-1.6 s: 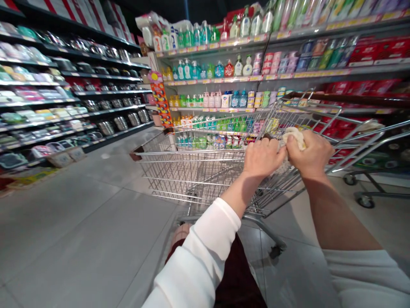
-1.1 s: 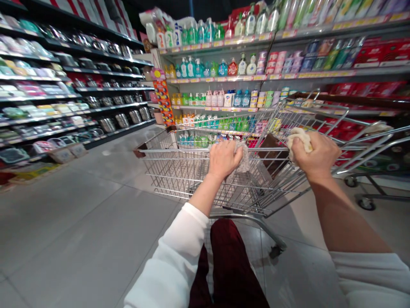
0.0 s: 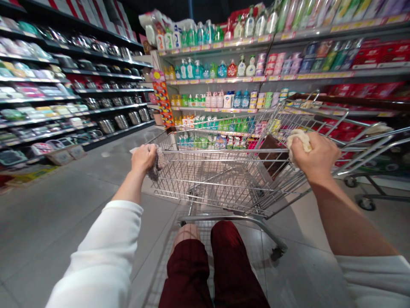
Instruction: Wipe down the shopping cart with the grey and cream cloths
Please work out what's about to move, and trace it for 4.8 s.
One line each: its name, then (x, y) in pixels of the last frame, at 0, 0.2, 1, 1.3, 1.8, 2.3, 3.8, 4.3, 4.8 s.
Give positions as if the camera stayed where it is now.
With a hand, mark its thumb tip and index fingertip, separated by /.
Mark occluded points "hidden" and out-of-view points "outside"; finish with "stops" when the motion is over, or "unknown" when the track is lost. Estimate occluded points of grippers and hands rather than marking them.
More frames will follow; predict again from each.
grey cloth: (157, 161) (163, 158) (246, 159) (238, 165) (240, 161) (240, 161) (239, 159) stops
cream cloth: (298, 140) (295, 140) (268, 144) (253, 140) (298, 144) (386, 122) hidden (380, 111) (404, 118)
left hand: (154, 144)/(154, 153) (164, 143)/(163, 153) (241, 143)/(236, 151) (236, 144)/(233, 150) (238, 146)/(232, 151) (236, 146)/(231, 152) (235, 146)/(232, 152) (233, 145)/(230, 151) (231, 145)/(228, 151)
right hand: (294, 140)/(304, 145) (293, 139)/(301, 144) (262, 143)/(270, 145) (237, 142)/(244, 145) (289, 148)/(298, 152) (395, 109)/outside unknown

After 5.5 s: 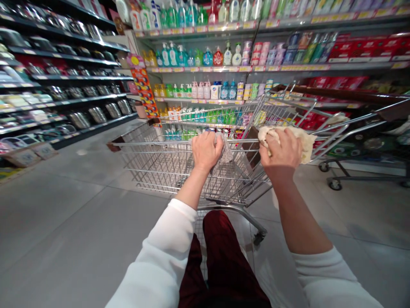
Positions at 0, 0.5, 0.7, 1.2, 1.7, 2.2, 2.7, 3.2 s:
cream cloth: (286, 140) (254, 167) (250, 174) (318, 133) (264, 178) (323, 140) (271, 177) (366, 153)
right hand: (262, 147)/(264, 137) (244, 177)/(244, 174) (240, 183)/(239, 181) (293, 147)/(299, 142) (255, 189)/(253, 184) (300, 149)/(311, 143) (263, 186)/(263, 184) (338, 154)/(380, 150)

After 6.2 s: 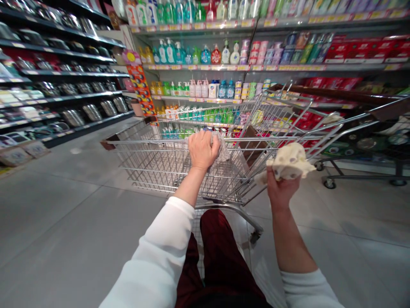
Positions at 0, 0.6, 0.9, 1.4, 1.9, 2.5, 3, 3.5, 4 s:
cream cloth: hidden (236, 200) (249, 189) (253, 158) (229, 188) (248, 156) (232, 175) (223, 194) (259, 168)

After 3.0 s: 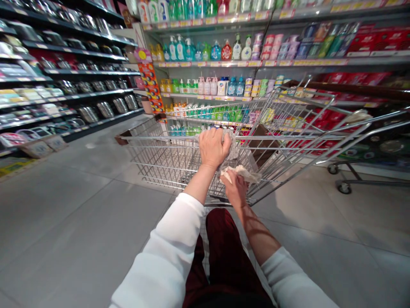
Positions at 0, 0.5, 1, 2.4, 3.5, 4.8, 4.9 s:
grey cloth: (232, 145) (232, 144) (232, 145) (234, 149) (241, 166) (220, 142) (219, 148)
cream cloth: (240, 175) (231, 193) (270, 168) (278, 141) (267, 148) stops
left hand: (227, 135)/(224, 139) (227, 135)/(224, 139) (227, 135)/(224, 139) (230, 135)/(226, 140) (249, 179)/(254, 169) (226, 154)/(221, 140) (226, 156)/(223, 142)
right hand: (227, 181)/(222, 176) (221, 198)/(215, 195) (254, 177)/(249, 173) (267, 132)/(271, 136) (261, 140)/(261, 142) stops

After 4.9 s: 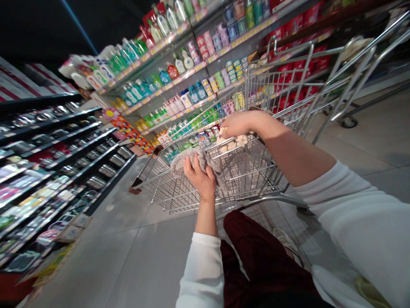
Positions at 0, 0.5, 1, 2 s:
grey cloth: (194, 163) (204, 182) (195, 177) (189, 188)
left hand: (204, 166)/(195, 156) (202, 184)/(198, 177) (205, 181)/(198, 172) (188, 193)/(182, 187)

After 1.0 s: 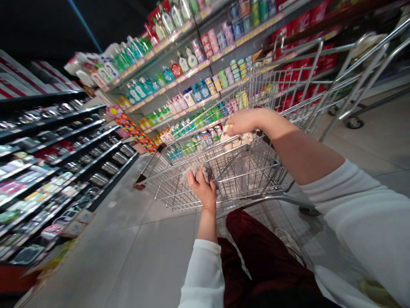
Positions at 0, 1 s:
grey cloth: (198, 175) (192, 186)
left hand: (208, 179)/(201, 170) (191, 191)/(186, 185)

